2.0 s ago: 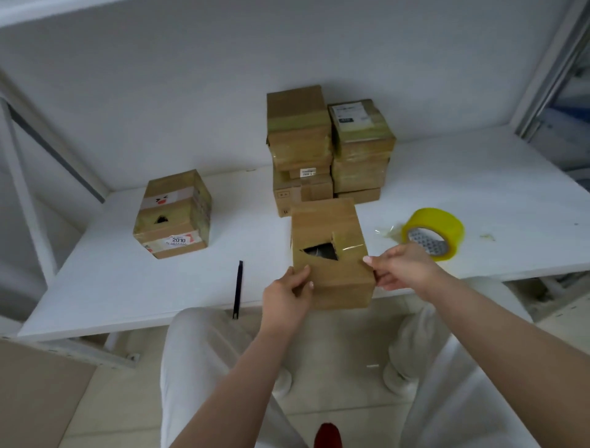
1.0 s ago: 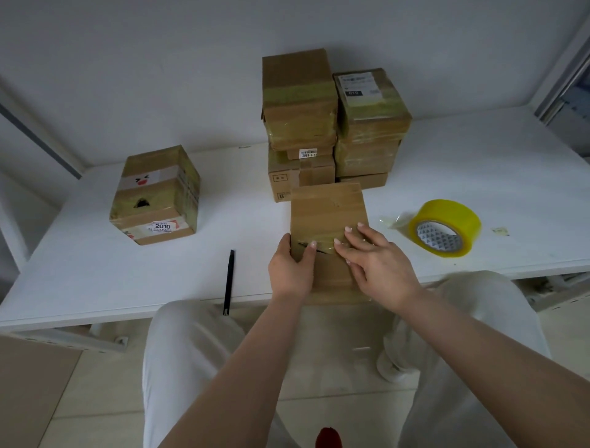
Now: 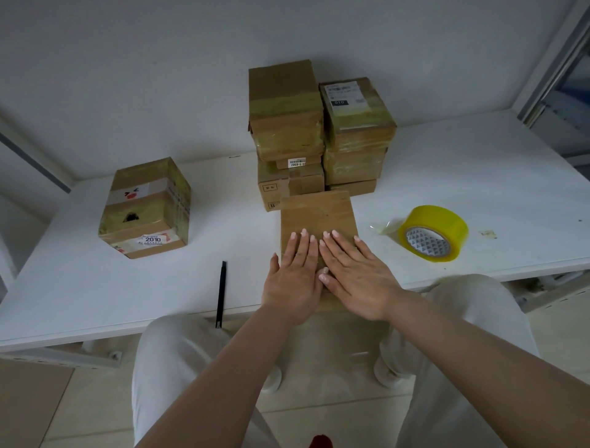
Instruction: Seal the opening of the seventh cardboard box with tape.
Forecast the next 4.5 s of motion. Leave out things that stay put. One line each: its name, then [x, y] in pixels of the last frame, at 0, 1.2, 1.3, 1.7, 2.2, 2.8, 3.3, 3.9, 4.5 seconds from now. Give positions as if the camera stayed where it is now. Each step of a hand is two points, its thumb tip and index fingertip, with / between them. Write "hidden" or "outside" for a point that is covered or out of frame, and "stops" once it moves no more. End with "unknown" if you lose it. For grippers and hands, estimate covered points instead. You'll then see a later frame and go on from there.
brown cardboard box with shipping label: [319, 242] [326, 247] [326, 247] [324, 247] [325, 249] stops
yellow tape roll: [433, 234] [427, 238] [427, 239] [424, 247] [457, 229] [449, 261] [420, 272] [389, 245] [409, 257]
left hand: [322, 268]/[312, 234] [341, 243]/[324, 209] [341, 242]/[325, 209] [340, 243]/[325, 210] [341, 243]/[325, 211] [387, 259]/[377, 236] [292, 236]/[297, 256] [296, 242]/[266, 224] [355, 276]/[337, 231]
right hand: [328, 275]/[320, 237] [400, 206]/[416, 211] [400, 216]/[415, 213] [398, 231]/[401, 244] [413, 203]/[416, 206] [400, 217]/[385, 231] [382, 239]/[392, 249] [337, 231]/[365, 225] [357, 242]/[374, 238]

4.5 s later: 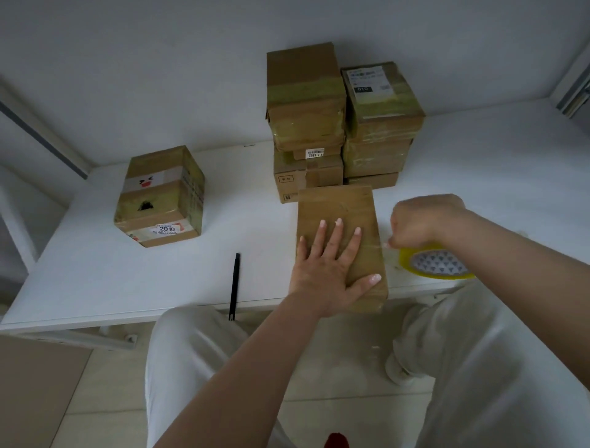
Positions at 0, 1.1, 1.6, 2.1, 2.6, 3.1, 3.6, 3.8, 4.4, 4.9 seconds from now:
brown cardboard box with shipping label: [339, 248] [344, 248] [344, 248] [344, 248] [344, 248] [344, 248] [344, 246] [344, 245] [343, 243] [338, 262]
yellow tape roll: [437, 259] [432, 263] [425, 256] [465, 254] [406, 258] [461, 256] [425, 272] [425, 271] [417, 287] [370, 234]
black utility knife: [235, 286] [300, 223] [368, 246] [331, 220] [251, 264] stops
left hand: [376, 276]/[356, 227] [303, 223]/[305, 235] [365, 241]/[358, 258] [326, 215]/[335, 221] [369, 207]/[355, 236] [292, 221]/[283, 241] [293, 237]/[299, 256] [295, 237]/[297, 267] [402, 301]/[340, 230] [324, 264]/[311, 233]
right hand: [379, 240]/[396, 236] [381, 231]/[380, 237] [388, 228]/[386, 236] [413, 205]/[413, 209] [368, 211]/[362, 212] [411, 226]/[430, 235] [387, 243]/[401, 248] [385, 243]/[397, 248] [382, 252]/[406, 265] [362, 200]/[359, 212]

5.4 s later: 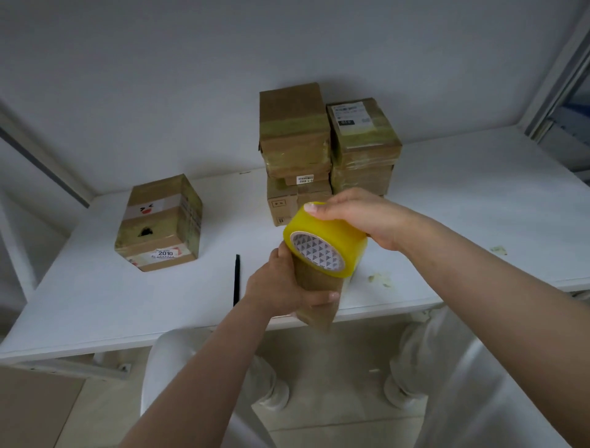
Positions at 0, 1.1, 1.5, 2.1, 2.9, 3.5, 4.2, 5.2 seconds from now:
brown cardboard box with shipping label: [318, 282] [329, 254] [322, 255] [329, 255] [296, 245] [293, 246] [349, 258] [301, 258]
yellow tape roll: [324, 240] [374, 295] [382, 244] [379, 297] [434, 295] [416, 296] [415, 271] [401, 280]
left hand: [337, 294]/[298, 243] [337, 295]/[315, 225] [338, 294]/[302, 228] [335, 287]/[308, 221] [269, 248]/[268, 225] [255, 249]/[265, 244] [302, 280]/[300, 264] [294, 268]/[278, 229]
right hand: [301, 204]/[309, 218] [352, 271]/[366, 284] [338, 210]/[366, 223] [355, 270]/[369, 283] [414, 264]/[426, 281] [394, 263]/[403, 282] [376, 242]/[398, 258] [383, 243]/[388, 262]

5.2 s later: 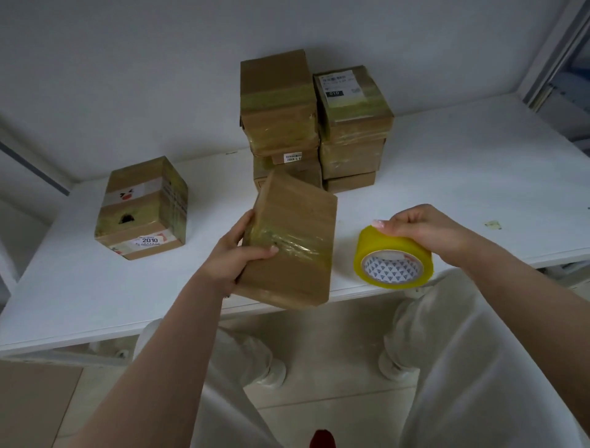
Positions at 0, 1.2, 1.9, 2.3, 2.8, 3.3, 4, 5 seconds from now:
brown cardboard box with shipping label: [289, 240] [292, 249] [297, 256] [308, 249] [300, 232] [304, 230] [274, 225] [318, 236]
yellow tape roll: [393, 259] [360, 276] [293, 206] [291, 205] [375, 254] [358, 267] [393, 252] [389, 232]
left hand: [281, 250]/[264, 211] [345, 288]/[291, 223] [282, 243]/[275, 223] [339, 266]/[257, 221] [322, 262]/[250, 223] [328, 267]/[271, 211] [246, 233]/[250, 216] [283, 264]/[276, 257]
right hand: [373, 221]/[379, 240] [347, 251]/[362, 264] [289, 179]/[290, 193] [282, 172]/[289, 194] [345, 221]/[368, 241] [337, 241]/[359, 257] [384, 220]/[384, 236] [341, 205]/[367, 213]

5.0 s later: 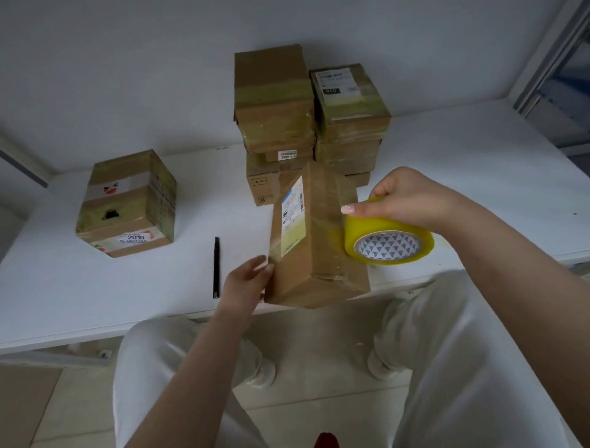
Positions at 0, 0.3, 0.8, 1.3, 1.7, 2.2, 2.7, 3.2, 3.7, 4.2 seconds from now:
brown cardboard box with shipping label: [313, 236] [294, 261] [294, 240] [297, 238] [295, 233] [284, 232] [296, 251] [290, 251] stops
yellow tape roll: [388, 235] [320, 226] [354, 247] [352, 268] [350, 235] [392, 248] [375, 268] [373, 280] [388, 279] [390, 281]
black utility knife: [217, 268] [217, 268] [217, 268] [217, 268] [217, 268] [217, 268] [217, 268] [217, 268] [216, 243] [200, 232]
left hand: [277, 265]/[269, 257] [264, 202]/[272, 200] [261, 213]/[264, 212] [326, 270]/[274, 207] [298, 252]/[267, 207] [261, 252]/[242, 221] [269, 263]/[273, 249] [317, 248]/[306, 216] [224, 239]/[208, 236] [199, 248]/[202, 240]
right hand: [340, 206]/[365, 214] [273, 203]/[298, 211] [315, 213]/[335, 227] [324, 244]/[336, 255] [337, 210]/[338, 221] [373, 217]/[380, 233] [346, 243]/[358, 254] [346, 260]/[352, 260] [348, 260]/[348, 259] [352, 258]/[349, 257]

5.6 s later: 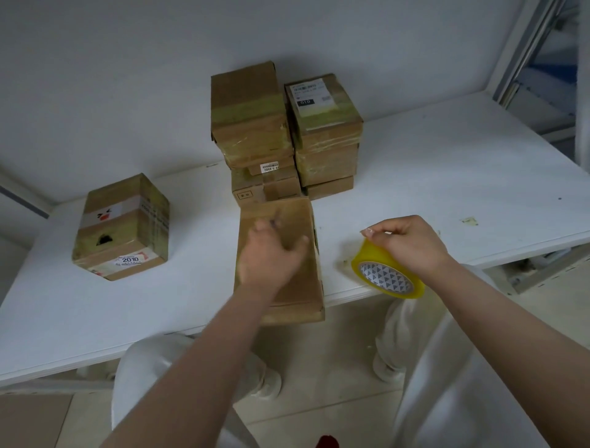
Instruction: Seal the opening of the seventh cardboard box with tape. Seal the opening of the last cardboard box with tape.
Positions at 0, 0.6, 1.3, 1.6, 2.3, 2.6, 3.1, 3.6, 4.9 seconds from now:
brown cardboard box with shipping label: [279, 260] [279, 260] [279, 260] [279, 260] [279, 260] [279, 260] [279, 260] [279, 262] [197, 189]
yellow tape roll: [387, 270] [391, 259] [420, 235] [409, 238] [401, 230] [408, 228] stops
black utility knife: [275, 224] [203, 261] stops
left hand: [305, 238]/[275, 224] [381, 217]/[365, 231] [364, 201]/[350, 211] [360, 224]/[340, 227] [313, 203]/[300, 191] [251, 232]/[242, 224] [246, 233]/[243, 222] [241, 259]/[225, 250] [177, 213]/[168, 197]
right hand: [364, 226]/[360, 231] [371, 220]/[362, 219] [403, 198]/[413, 207] [387, 206]/[397, 211] [387, 208]/[403, 189] [362, 230]/[358, 208] [326, 244]/[343, 219] [319, 237]/[329, 235] [210, 213]/[220, 203]

